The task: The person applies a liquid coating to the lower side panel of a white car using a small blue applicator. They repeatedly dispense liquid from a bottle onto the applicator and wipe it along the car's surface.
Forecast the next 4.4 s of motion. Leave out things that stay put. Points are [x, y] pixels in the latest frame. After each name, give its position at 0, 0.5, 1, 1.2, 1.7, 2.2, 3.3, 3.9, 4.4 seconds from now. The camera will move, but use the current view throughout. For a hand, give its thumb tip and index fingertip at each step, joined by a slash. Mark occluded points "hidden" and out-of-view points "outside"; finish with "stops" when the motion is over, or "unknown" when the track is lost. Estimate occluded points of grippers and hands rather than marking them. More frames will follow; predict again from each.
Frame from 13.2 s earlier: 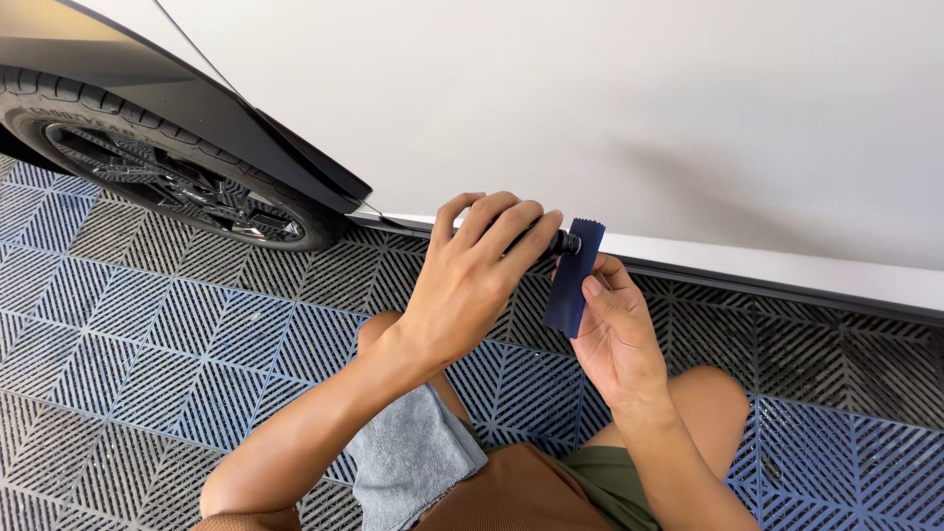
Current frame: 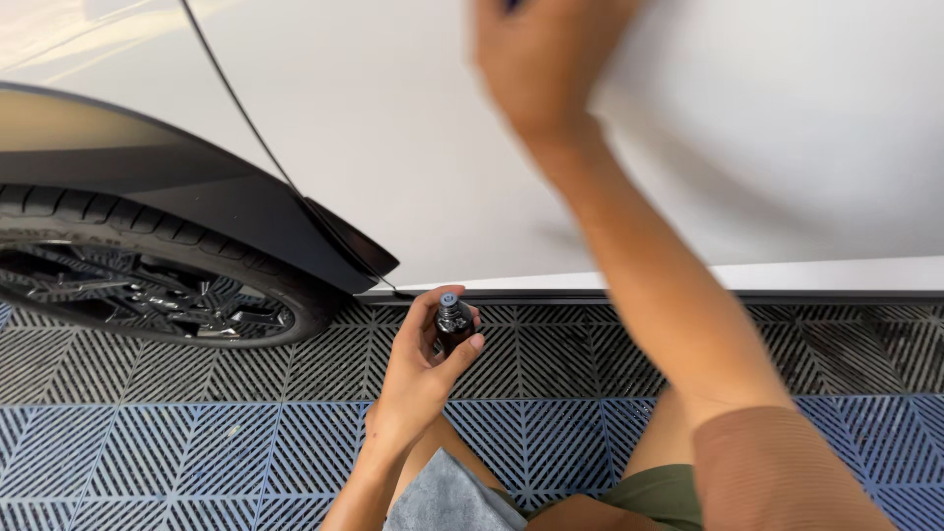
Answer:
small black coating bottle: [454, 326] [465, 314] [492, 312] [443, 331] [419, 333] [468, 313] [484, 322] [393, 354] [396, 349]
blue applicator block: [510, 4] [463, 25] [932, 56] [549, 61] [401, 77] [931, 98] [914, 136] [412, 165] [390, 161]
left hand: [484, 342]/[466, 294] [491, 331]/[477, 285] [517, 331]/[507, 281] [470, 347]/[457, 298] [449, 346]/[432, 300] [494, 329]/[482, 282] [509, 339]/[496, 293] [420, 365]/[401, 320] [424, 358]/[403, 315]
right hand: outside [479, 22]/[473, 4] [924, 34]/outside [522, 47]/[545, 38] [394, 84]/[399, 53] [916, 77]/outside [888, 148]/[937, 130] [401, 173]/[408, 162] [383, 174]/[386, 161]

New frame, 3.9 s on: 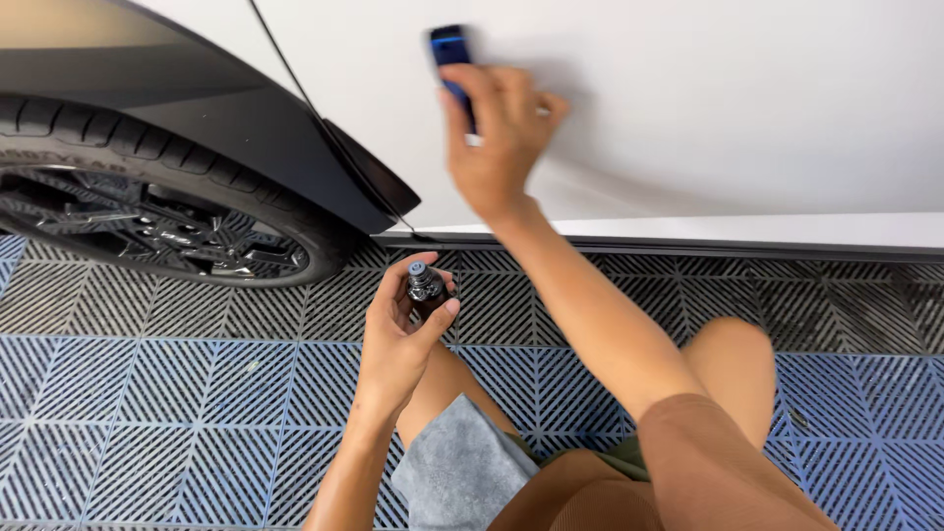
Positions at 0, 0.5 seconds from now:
blue applicator block: [456, 80] [430, 75]
right hand: [443, 90]/[452, 75] [421, 92]/[426, 75]

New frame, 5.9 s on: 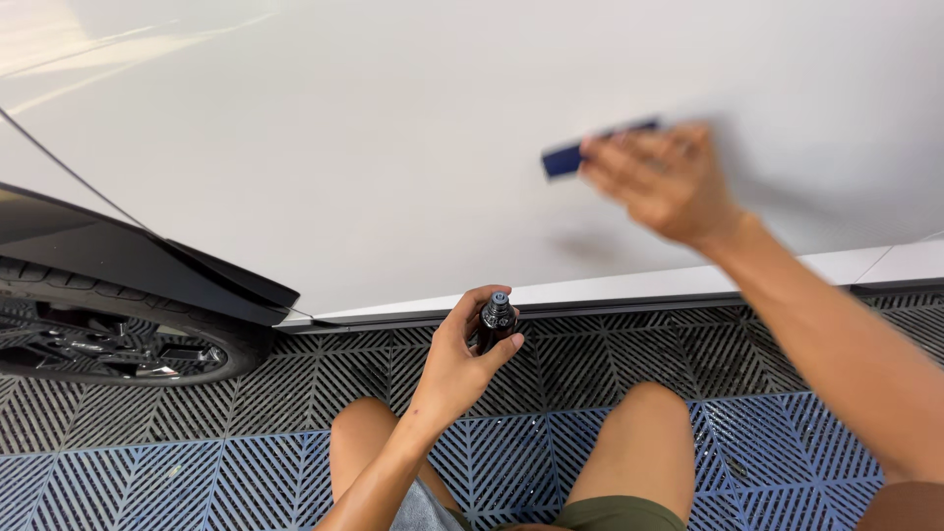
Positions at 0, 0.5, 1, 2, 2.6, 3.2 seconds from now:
small black coating bottle: [494, 323] [531, 327] [558, 324] [591, 279] [568, 276] [445, 295]
blue applicator block: [599, 148] [661, 155] [805, 18] [619, 313] [603, 320] [509, 295]
left hand: [520, 340]/[509, 295] [559, 343]/[544, 296] [580, 342]/[563, 302] [576, 295]/[610, 254] [556, 292]/[588, 251] [453, 318]/[460, 276]
right hand: [607, 155]/[590, 155] [667, 152]/[655, 150] [825, 78]/[828, 74] [639, 317]/[632, 296] [621, 323]/[612, 303] [525, 301]/[514, 282]

